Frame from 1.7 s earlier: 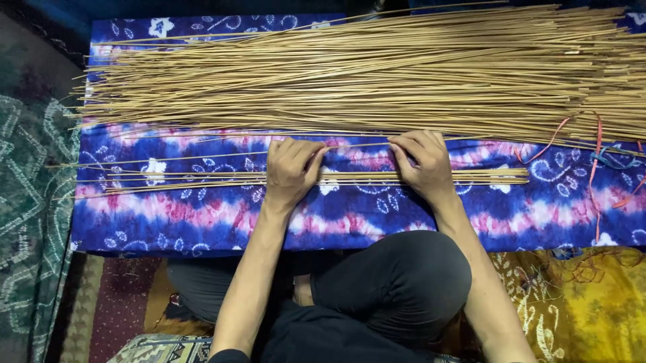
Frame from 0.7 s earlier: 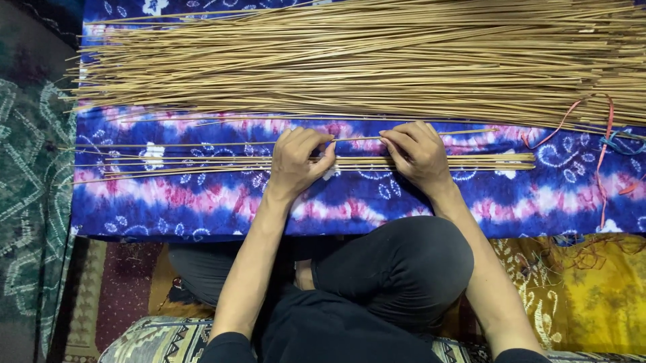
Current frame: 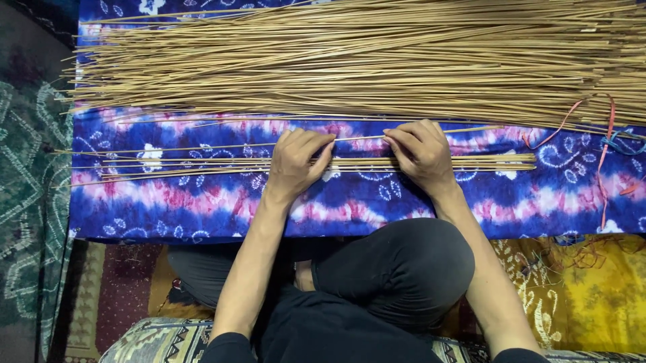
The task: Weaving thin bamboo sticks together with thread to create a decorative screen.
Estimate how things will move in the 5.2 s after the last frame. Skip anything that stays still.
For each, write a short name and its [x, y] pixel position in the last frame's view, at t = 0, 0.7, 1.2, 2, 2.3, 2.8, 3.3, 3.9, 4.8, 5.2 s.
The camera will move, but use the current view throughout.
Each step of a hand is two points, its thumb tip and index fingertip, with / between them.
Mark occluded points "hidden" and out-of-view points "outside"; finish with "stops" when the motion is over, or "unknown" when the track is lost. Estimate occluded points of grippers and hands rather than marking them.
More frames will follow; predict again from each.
thin bamboo stick: [277, 144] [230, 156] [214, 157] [219, 165] [217, 161] [218, 161] [223, 158] [229, 158] [252, 163] [283, 151]
left hand: [334, 144]/[335, 139] [340, 141]/[343, 139] [333, 141]/[335, 140] [339, 142]/[340, 140] [352, 149]/[351, 148] [344, 149]/[343, 148] [342, 148]/[342, 146] [340, 146]/[341, 143] [338, 149]/[341, 145] [330, 145]/[334, 138]
right hand: [388, 138]/[386, 134] [380, 140]/[375, 138] [378, 142]/[375, 138] [389, 136]/[385, 132] [376, 148]/[372, 147] [374, 147]/[373, 147] [379, 145]/[373, 141] [382, 145]/[373, 139] [381, 150]/[368, 144] [385, 143]/[376, 137]

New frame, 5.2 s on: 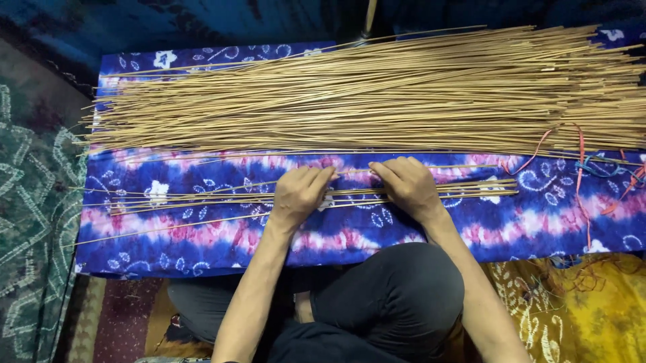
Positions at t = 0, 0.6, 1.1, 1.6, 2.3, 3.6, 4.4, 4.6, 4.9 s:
thin bamboo stick: [286, 180] [304, 181] [344, 173] [372, 173] [408, 175] [432, 178] [442, 179] [450, 181] [454, 178]
left hand: [330, 174]/[333, 168] [342, 178]/[348, 174] [330, 171]/[328, 167] [340, 176]/[339, 174] [336, 173]/[337, 171] [333, 173]/[335, 168] [350, 181]/[351, 176] [338, 177]/[339, 174] [329, 173]/[329, 174]
right hand: [380, 171]/[372, 165] [374, 176]/[365, 171] [375, 171]/[373, 165] [370, 173]/[366, 164] [369, 173]/[363, 165] [376, 172]/[363, 167] [371, 178]/[355, 173] [374, 175]/[355, 169] [375, 171]/[361, 166]

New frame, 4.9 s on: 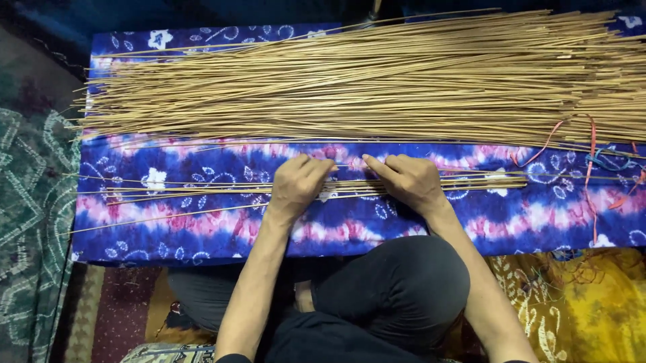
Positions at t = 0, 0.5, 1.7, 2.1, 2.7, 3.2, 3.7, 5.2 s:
thin bamboo stick: [459, 171] [468, 172] [460, 171] [447, 167] [438, 161] [432, 161] [422, 161] [357, 158]
tangled blue string: [607, 159] [607, 159] [607, 159] [607, 159] [607, 159] [607, 159] [612, 170] [522, 148]
left hand: [330, 165]/[330, 166] [326, 165]/[327, 166] [285, 147]/[298, 150] [292, 149]/[305, 149] [325, 169]/[336, 166] [329, 170]/[340, 168] [327, 166]/[338, 166] [324, 166]/[334, 166]
right hand: [378, 163]/[363, 158] [375, 165]/[364, 161] [357, 164]/[350, 161] [362, 162]/[353, 158] [365, 163]/[356, 159] [364, 168]/[355, 164] [374, 167]/[368, 162] [369, 156]/[362, 151]

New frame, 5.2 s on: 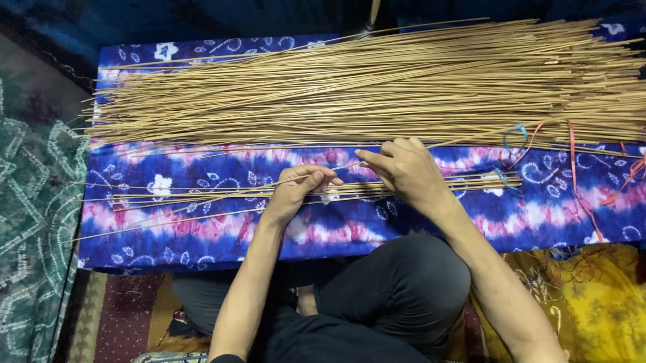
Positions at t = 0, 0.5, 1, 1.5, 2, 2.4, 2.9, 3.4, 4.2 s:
thin bamboo stick: [355, 164] [322, 169] [293, 189] [272, 188] [263, 189] [260, 198] [255, 184] [232, 176] [196, 170]
tangled blue string: [513, 151] [496, 165] [484, 163] [459, 165] [456, 166] [458, 172] [469, 173] [463, 171] [452, 167]
left hand: [323, 172]/[333, 172] [322, 170]/[332, 169] [344, 183]/[352, 184] [334, 171]/[346, 168] [337, 176]/[348, 172] [344, 177]/[355, 174] [343, 169]/[354, 170] [350, 166]/[361, 165] [349, 166]/[359, 165]
right hand: [366, 162]/[360, 157] [363, 170]/[358, 165] [364, 174]/[359, 170] [370, 169]/[366, 163] [366, 170]/[363, 165] [368, 170]/[364, 165] [388, 163]/[389, 156] [397, 169]/[392, 162] [378, 168]/[379, 177]

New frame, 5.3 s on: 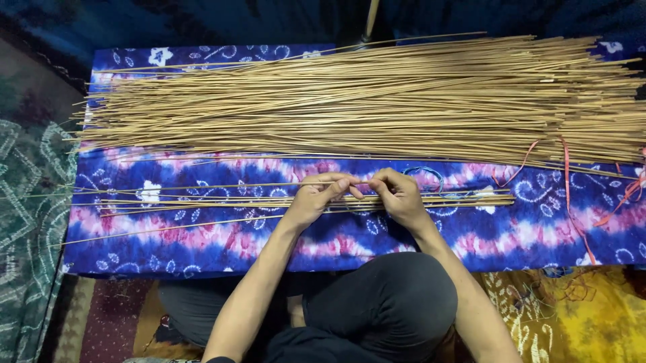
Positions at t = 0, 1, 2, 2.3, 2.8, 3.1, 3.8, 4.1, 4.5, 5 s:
thin bamboo stick: [184, 188] [213, 174] [214, 181] [207, 180] [193, 184] [191, 185] [196, 192] stops
left hand: [349, 180]/[360, 178] [345, 198]/[346, 192] [338, 176]/[348, 170] [332, 174]/[342, 168] [329, 172]/[339, 165] [332, 172]/[341, 167] [330, 169]/[337, 167] [337, 171]/[343, 169] stops
right hand: [369, 181]/[371, 191] [406, 156]/[398, 187] [380, 176]/[380, 172] [392, 170]/[394, 160] [369, 169]/[362, 166] [363, 175]/[355, 172] [386, 160]/[383, 153] [371, 168]/[368, 162] [377, 165]/[378, 159] [366, 172]/[364, 164]

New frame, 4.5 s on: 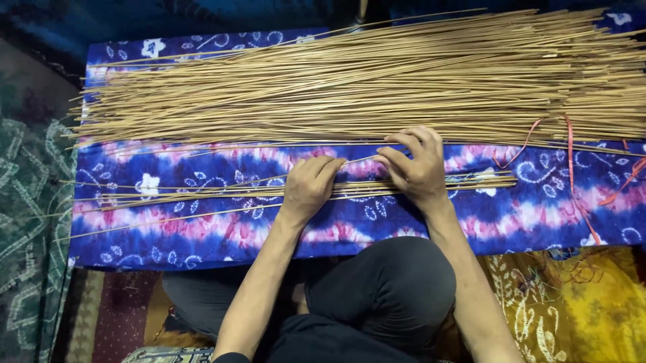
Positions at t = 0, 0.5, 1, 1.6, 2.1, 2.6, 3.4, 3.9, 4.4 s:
thin bamboo stick: [197, 189] [199, 189] [199, 188] [203, 191] [203, 190] [203, 189] [210, 182] [233, 182] [257, 177]
right hand: [377, 155]/[379, 150] [366, 163]/[364, 156] [367, 163]/[364, 160] [389, 155]/[388, 149] [365, 169]/[365, 164] [372, 166]/[372, 161] [371, 168]/[371, 163] [364, 170]/[358, 168] [377, 167]/[372, 163]

